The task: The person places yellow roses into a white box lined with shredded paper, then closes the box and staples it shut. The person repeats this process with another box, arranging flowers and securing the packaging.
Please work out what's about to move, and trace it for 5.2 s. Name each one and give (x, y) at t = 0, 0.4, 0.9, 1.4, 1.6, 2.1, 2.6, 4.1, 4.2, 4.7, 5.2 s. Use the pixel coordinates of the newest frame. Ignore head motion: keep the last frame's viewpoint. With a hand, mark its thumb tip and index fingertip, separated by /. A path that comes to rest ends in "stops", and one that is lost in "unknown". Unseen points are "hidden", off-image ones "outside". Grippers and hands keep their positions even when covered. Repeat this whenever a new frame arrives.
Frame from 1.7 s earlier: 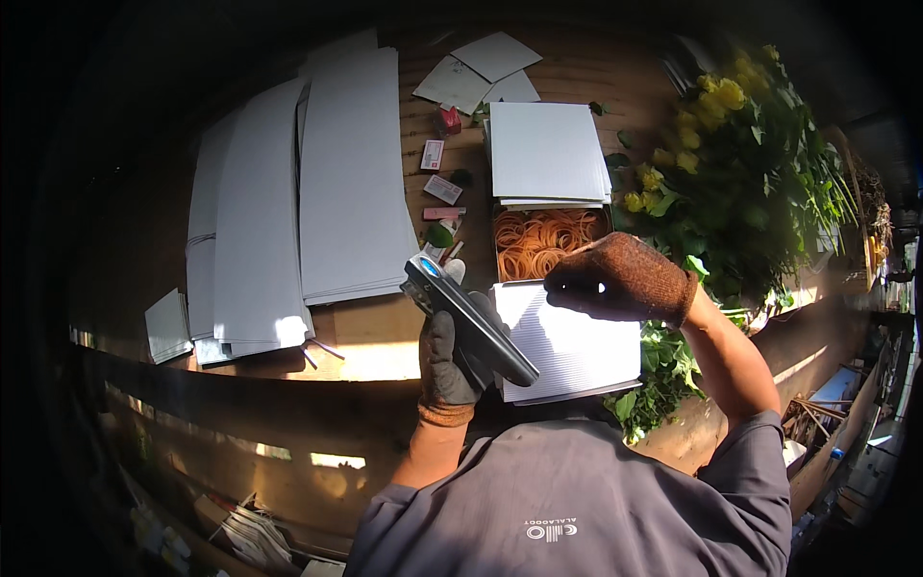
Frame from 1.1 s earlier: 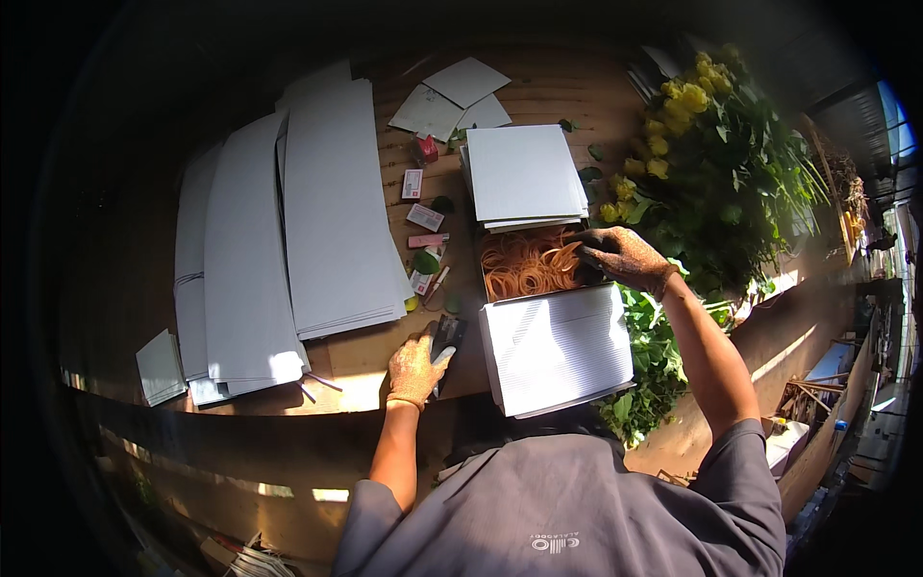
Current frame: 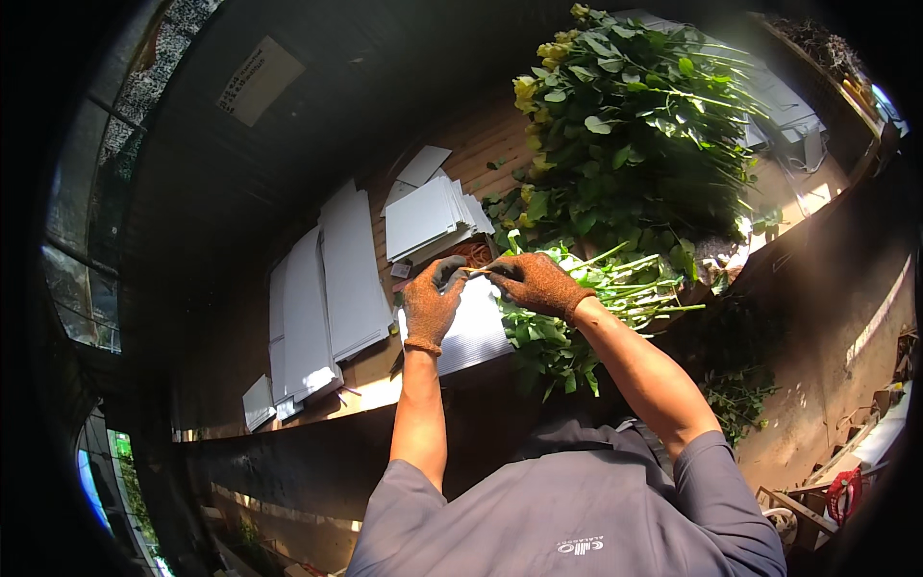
yellow rose bouquet in white corrugated wrap: (516, 314) (516, 314) (516, 314) (516, 314) (516, 314) (516, 314) (516, 314) (536, 313) (532, 310) (533, 323) (531, 323)
orange rubber band: (477, 270) (467, 254) (430, 260) (426, 258) (433, 253) (478, 261) (648, 387) hidden hidden hidden hidden
left hand: (465, 277)/(460, 262) (447, 253)/(446, 244) (420, 255)/(413, 250) (418, 250)/(411, 243) (420, 250)/(412, 244) (464, 265)/(462, 248) (616, 400)/(626, 369) (582, 318)/(588, 245) (590, 311)/(590, 236) (584, 310)/(587, 285) (585, 308)/(601, 287)
right hand: (491, 279)/(491, 275) (487, 255)/(491, 255) (467, 262)/(467, 256) (462, 256)/(466, 246) (463, 259)/(467, 249) (470, 277)/(469, 264) (659, 388)/(648, 395) (609, 380)/(610, 383) (614, 358)/(605, 369) (618, 318)/(608, 313) (602, 315)/(599, 330)

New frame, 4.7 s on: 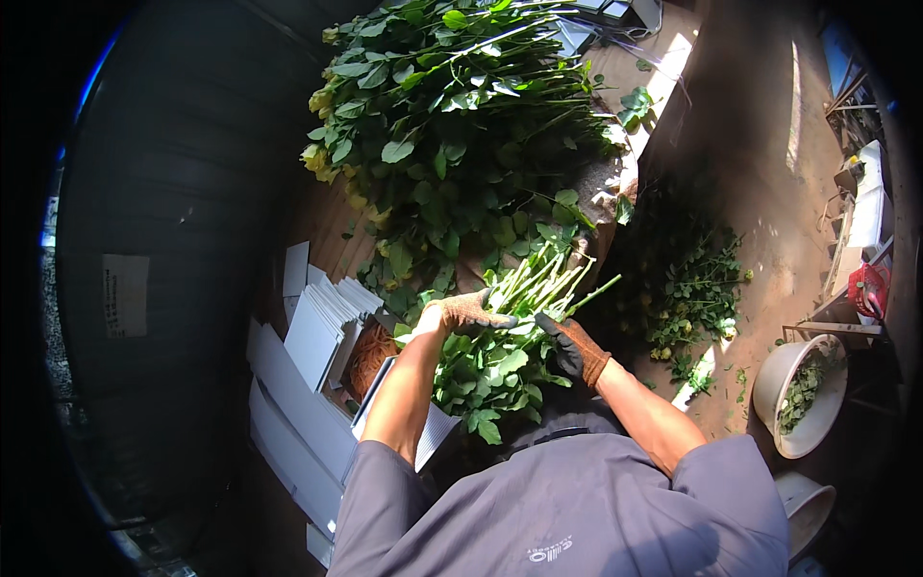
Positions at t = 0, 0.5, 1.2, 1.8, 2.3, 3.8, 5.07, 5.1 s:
yellow rose bouquet in white corrugated wrap: (469, 364) (467, 374) (434, 374) (435, 371) (439, 376) (435, 376) (419, 386) (419, 386)
left hand: (506, 324)/(496, 292) (496, 342)/(503, 302) (494, 330)/(476, 299) (492, 310)/(458, 274) (494, 315)/(471, 299) (486, 312)/(469, 294) (480, 316)/(452, 304) (480, 317)/(452, 306)
right hand: (538, 318)/(528, 315) (518, 333)/(528, 340) (497, 315)/(498, 316) (511, 328)/(486, 298) (535, 347)/(528, 319) (558, 443)/(511, 435) (524, 213)/(527, 227) (520, 206)/(526, 219)

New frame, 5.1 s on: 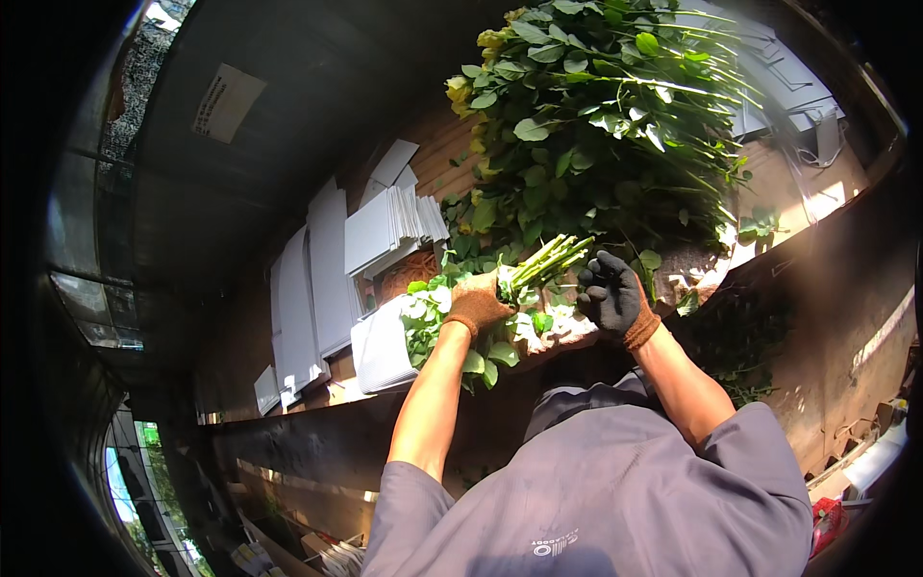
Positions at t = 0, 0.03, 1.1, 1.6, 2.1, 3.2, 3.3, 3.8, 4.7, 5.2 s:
black and silver stapler: hidden hidden hidden hidden hidden (388, 345) (396, 346) (328, 325) (629, 240) (614, 241)
yellow rose bouquet in white corrugated wrap: (433, 323) (433, 323) (434, 327) (435, 325) (439, 334) (645, 264) (645, 267) (557, 288) (571, 302) (577, 297)
left hand: (516, 306)/(501, 280) (515, 306)/(499, 282) (522, 310)/(507, 288) (521, 307)/(512, 283) (535, 329)/(523, 269) (396, 355)/(376, 343) (404, 360)/(388, 350) (339, 330)/(328, 310) (564, 260)/(564, 256) (568, 256)/(572, 251)
right hand: (603, 253)/(598, 266) (604, 245)/(601, 260) (588, 256)/(589, 253) (512, 362)/(518, 339) (538, 316)/(534, 308) (723, 274)/(726, 253) (727, 281)/(737, 260) (596, 281)/(606, 242) (650, 223)/(634, 211) (626, 221)/(613, 210)

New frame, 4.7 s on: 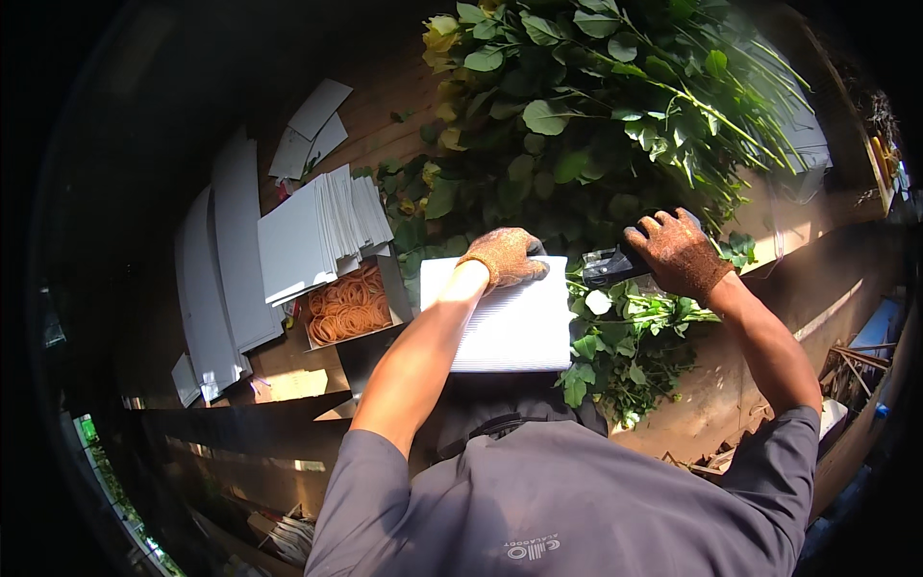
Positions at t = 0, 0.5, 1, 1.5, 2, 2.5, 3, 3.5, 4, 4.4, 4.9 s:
black and silver stapler: (623, 263) (597, 252) (622, 328) (627, 361) (593, 356) (620, 363) (605, 379) hidden hidden hidden hidden
yellow rose bouquet in white corrugated wrap: (545, 317) (546, 310) (540, 309) (538, 315) (536, 306) (536, 309) (549, 284) (536, 308) (308, 496) (317, 562) (330, 576)
left hand: (543, 271)/(538, 259) (546, 264)/(546, 253) (569, 273)/(549, 246) (553, 338)/(563, 330) (557, 335)/(562, 329) (554, 345)/(563, 337) (604, 307)/(609, 277) (587, 341)/(605, 289) (348, 482)/(320, 434) (322, 539)/(315, 525) (327, 565)/(332, 562)
right hand: (651, 251)/(637, 234) (617, 234)/(603, 217) (643, 358)/(630, 328) (621, 395)/(626, 380) (599, 391)/(602, 382) (614, 384)/(611, 388) (590, 377)/(583, 364) (614, 362)/(608, 348) (480, 380)/(474, 347) (276, 415)/(269, 399) (248, 447)/(245, 440)

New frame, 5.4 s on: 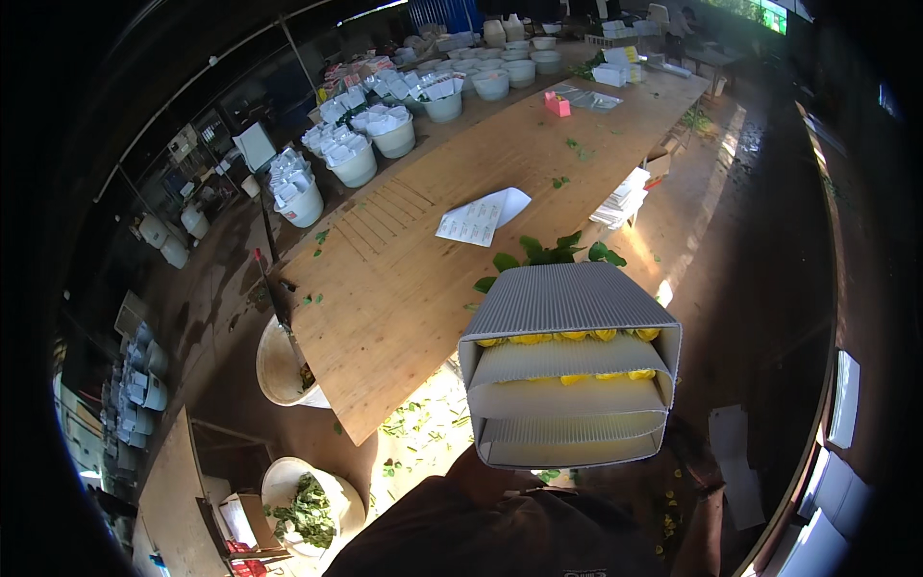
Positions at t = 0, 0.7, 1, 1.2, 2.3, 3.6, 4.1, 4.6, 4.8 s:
yellow rose bouquet in white corrugated wrap: (565, 339) (435, 335) (407, 334) (379, 330) (334, 360) hidden hidden hidden hidden
left hand: (546, 332)/(537, 317) (428, 346)/(421, 343) (419, 367)/(405, 356) (394, 386)/(388, 384) (501, 562)/(498, 560) outside outside (768, 561)/(788, 563) (757, 572)/outside
right hand: (688, 442)/(681, 422) (480, 351)/(477, 345) (471, 355)/(464, 346) (447, 352)/(437, 347) (442, 492)/(446, 494) unknown

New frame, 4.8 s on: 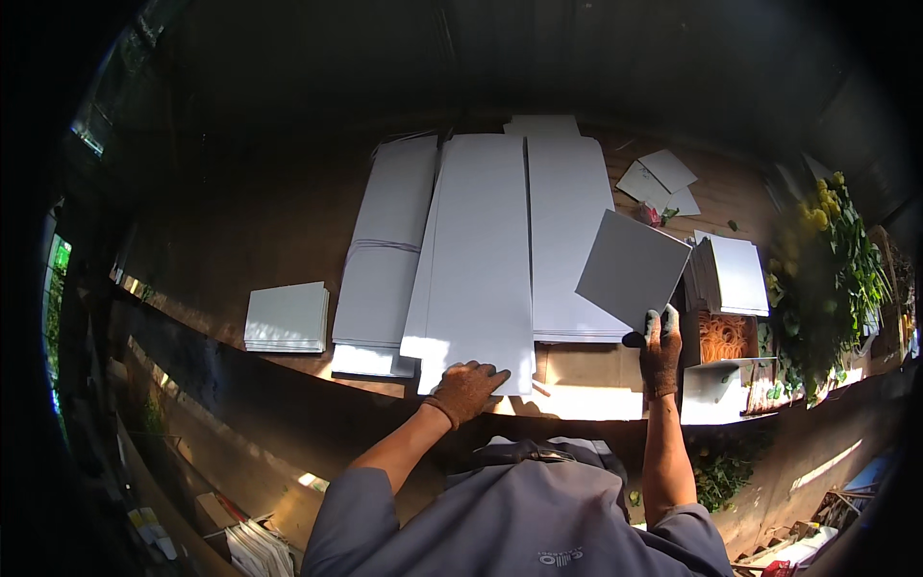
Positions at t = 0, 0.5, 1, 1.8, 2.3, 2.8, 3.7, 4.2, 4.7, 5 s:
square white card: (633, 271) (498, 290) (500, 291) (700, 388) (701, 385) (710, 384) (727, 382) (709, 390) stops
long white corrugated sheet: (477, 263) (507, 319) (498, 319) (682, 399) (698, 409) (707, 374) (721, 380) (702, 390) stops
left hand: (494, 405)/(506, 373) (450, 298)/(437, 284) (460, 276)/(445, 267) (674, 395)/(663, 390) (661, 375)/(647, 353) (678, 376)/(668, 359) (718, 438)/(725, 413) (692, 421)/(697, 379) stops
right hand: (652, 313)/(653, 300) (533, 330)/(525, 308) (532, 334)/(525, 309) (790, 479)/(776, 471) (732, 414)/(719, 384) unknown

